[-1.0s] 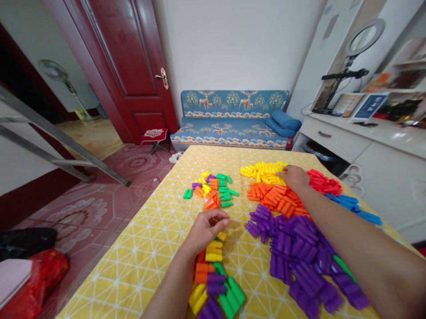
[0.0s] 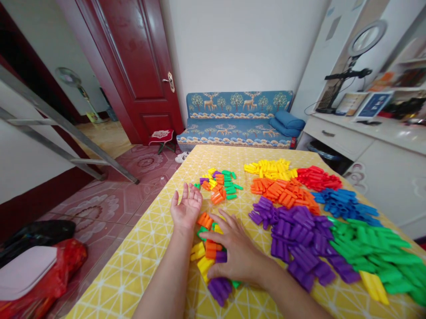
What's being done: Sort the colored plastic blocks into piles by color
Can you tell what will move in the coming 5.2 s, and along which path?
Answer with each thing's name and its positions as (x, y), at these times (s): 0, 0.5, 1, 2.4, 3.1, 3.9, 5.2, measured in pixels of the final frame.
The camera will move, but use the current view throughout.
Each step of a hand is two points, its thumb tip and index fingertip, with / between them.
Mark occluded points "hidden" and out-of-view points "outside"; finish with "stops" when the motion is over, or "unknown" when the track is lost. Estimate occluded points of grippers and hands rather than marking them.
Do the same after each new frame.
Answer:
yellow block: (374, 286) (374, 286) (374, 286) (374, 286) (374, 286) (379, 286) (257, 164)
purple block: (220, 290) (219, 240) (220, 247) stops
green block: (236, 284) (237, 263) (237, 245) stops
yellow block: (205, 267) (204, 236) stops
purple block: (221, 257) (227, 243) (231, 232) stops
orange block: (212, 249) (218, 235) (222, 224) stops
orange block: (206, 221) (207, 204) (208, 203) hidden hidden hidden hidden
yellow block: (218, 229) (224, 222) (229, 216) stops
green block: (197, 186) (197, 186) (197, 187) (257, 200) (338, 220) hidden hidden
left hand: (179, 192)/(185, 185) (186, 186)/(191, 184) (201, 194)/(199, 184) (228, 200)/(228, 203) stops
right hand: (210, 284)/(201, 239) (206, 241)/(204, 220) (234, 204)/(228, 200) (266, 201)/(265, 195) (339, 214)/(337, 213) (373, 285)/(377, 278) (255, 166)/(257, 164)

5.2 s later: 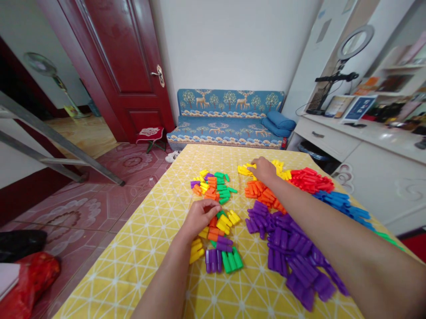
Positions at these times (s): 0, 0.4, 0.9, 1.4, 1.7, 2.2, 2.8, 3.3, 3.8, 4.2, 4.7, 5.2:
purple block: (224, 244) (224, 244) (221, 234) (222, 218) (202, 228) hidden hidden hidden hidden hidden hidden hidden
orange block: (215, 234) (215, 234) (214, 226) (231, 213) (233, 213) (232, 213) (228, 216) (225, 218) (227, 215) (269, 182) hidden hidden
orange block: (213, 222) (213, 222) (213, 222) (213, 222) (213, 222) (213, 222) (213, 209) (221, 217) (222, 216) (265, 181) hidden hidden
left hand: (222, 208)/(221, 210) (221, 208)/(221, 210) (210, 196)/(219, 205) (224, 217)/(221, 212) (213, 204)/(210, 219) (211, 228)/(221, 215) (215, 200)/(217, 202) (225, 212)/(224, 209) (221, 205)/(221, 205) stops
right hand: (248, 169)/(251, 166) (230, 226)/(223, 218) (215, 234)/(214, 222) (231, 217)/(232, 214) (236, 215)/(234, 211) (235, 214)/(234, 210) (233, 216)/(233, 209) (228, 218)/(228, 209) (226, 220)/(224, 217) (265, 185)/(266, 184) (269, 180)/(267, 181) (282, 177)/(282, 169)

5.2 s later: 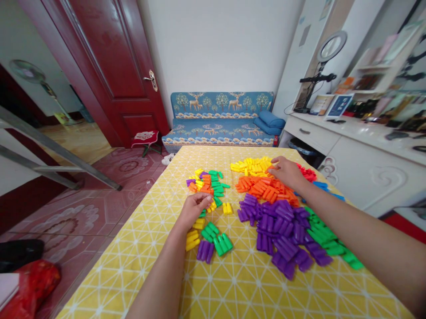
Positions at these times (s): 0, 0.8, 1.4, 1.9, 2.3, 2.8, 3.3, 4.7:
bunch of orange blocks: (206, 190) (206, 190) (206, 190) (212, 190) (212, 192) (197, 195) (212, 216) (180, 201)
left hand: (213, 198)/(213, 199) (208, 194)/(208, 196) (200, 194)/(210, 186) (204, 199)/(214, 190) (204, 202)/(216, 194) (203, 191)/(200, 187) (216, 199)/(221, 194) (163, 190)/(187, 178)
right hand: (269, 171)/(269, 164) (221, 202)/(218, 200) (215, 207)/(211, 206) (214, 207)/(211, 207) (214, 208)/(211, 207) (214, 206)/(212, 203) (218, 203)/(217, 200) (259, 185)/(273, 176)

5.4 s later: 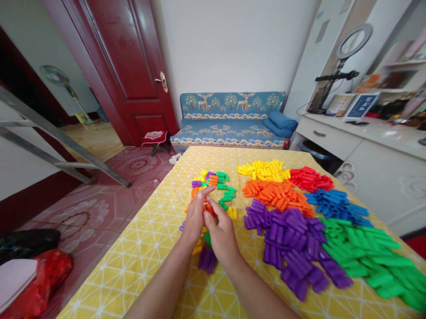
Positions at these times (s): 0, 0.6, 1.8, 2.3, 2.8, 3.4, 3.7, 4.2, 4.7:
bunch of orange blocks: (208, 209) (285, 181) hidden hidden hidden hidden hidden hidden hidden
orange block: (213, 180) (213, 180) (213, 180) (213, 180) (213, 180) (212, 187) (218, 195) (217, 223) (241, 204)
left hand: (202, 193)/(215, 188) (217, 210)/(220, 202) (212, 199)/(212, 189) (188, 188)/(189, 174) (205, 195)/(214, 185) (204, 204)/(205, 196) (204, 204)/(207, 197) stops
right hand: (205, 211)/(206, 196) (283, 178)/(289, 177) (232, 211)/(235, 190) (207, 185)/(219, 173) unknown

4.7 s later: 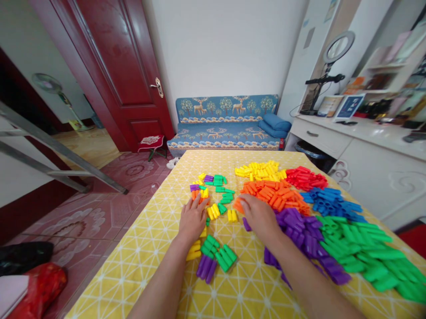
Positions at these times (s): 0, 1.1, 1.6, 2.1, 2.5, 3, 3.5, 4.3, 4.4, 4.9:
orange block: hidden (206, 205) (206, 205) (199, 210) (206, 209) (198, 210) (197, 209) (209, 206) stops
yellow block: (205, 193) (205, 193) (206, 195) (213, 203) (221, 201) (212, 204) (212, 203) (231, 174) (246, 167) (253, 166)
left hand: (204, 210)/(208, 199) (202, 210)/(208, 203) (199, 212)/(205, 211) (208, 207)/(209, 202) (207, 209)/(211, 202) (209, 206)/(213, 201) (207, 205)/(209, 202) (213, 208)/(213, 204) stops
right hand: (244, 201)/(238, 199) (231, 185)/(230, 169) (208, 209)/(204, 203) (211, 208)/(216, 197) (221, 201)/(221, 197) (215, 205)/(214, 204) (214, 206)/(213, 203) (231, 178)/(231, 174) (246, 168)/(246, 165) (256, 167)/(256, 167)

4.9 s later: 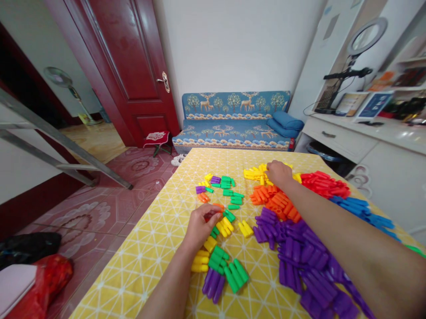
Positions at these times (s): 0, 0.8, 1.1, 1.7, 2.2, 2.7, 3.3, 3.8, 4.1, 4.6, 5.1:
green block: (236, 276) (236, 276) (236, 270) (243, 239) (312, 228) (377, 233) (367, 238) stops
yellow block: (225, 227) (222, 228) (221, 223) (223, 235) (224, 233) (223, 232) (220, 233) (220, 232) (221, 230) (223, 236) (222, 222)
yellow block: (245, 229) (235, 236) (235, 232) (235, 232) (235, 232) (235, 232) (235, 232) (232, 226) (233, 229) (231, 228) (231, 225)
left hand: (222, 214)/(223, 211) (223, 230)/(229, 212) (224, 224)/(227, 207) (231, 232)/(232, 229) (229, 230)/(231, 228) (229, 229)/(230, 227) (230, 227)/(231, 225) (225, 221)/(229, 221) (227, 228)/(233, 215) (221, 217)/(223, 212) (217, 225)/(220, 209)
right hand: (268, 170)/(268, 170) (233, 244)/(230, 236) (237, 283)/(230, 260) (242, 243)/(240, 235) (315, 234)/(317, 222) (378, 231)/(374, 224) (305, 232)/(297, 225) (232, 228)/(230, 211) (232, 231)/(231, 213) (232, 232)/(229, 217) (232, 228)/(230, 215)

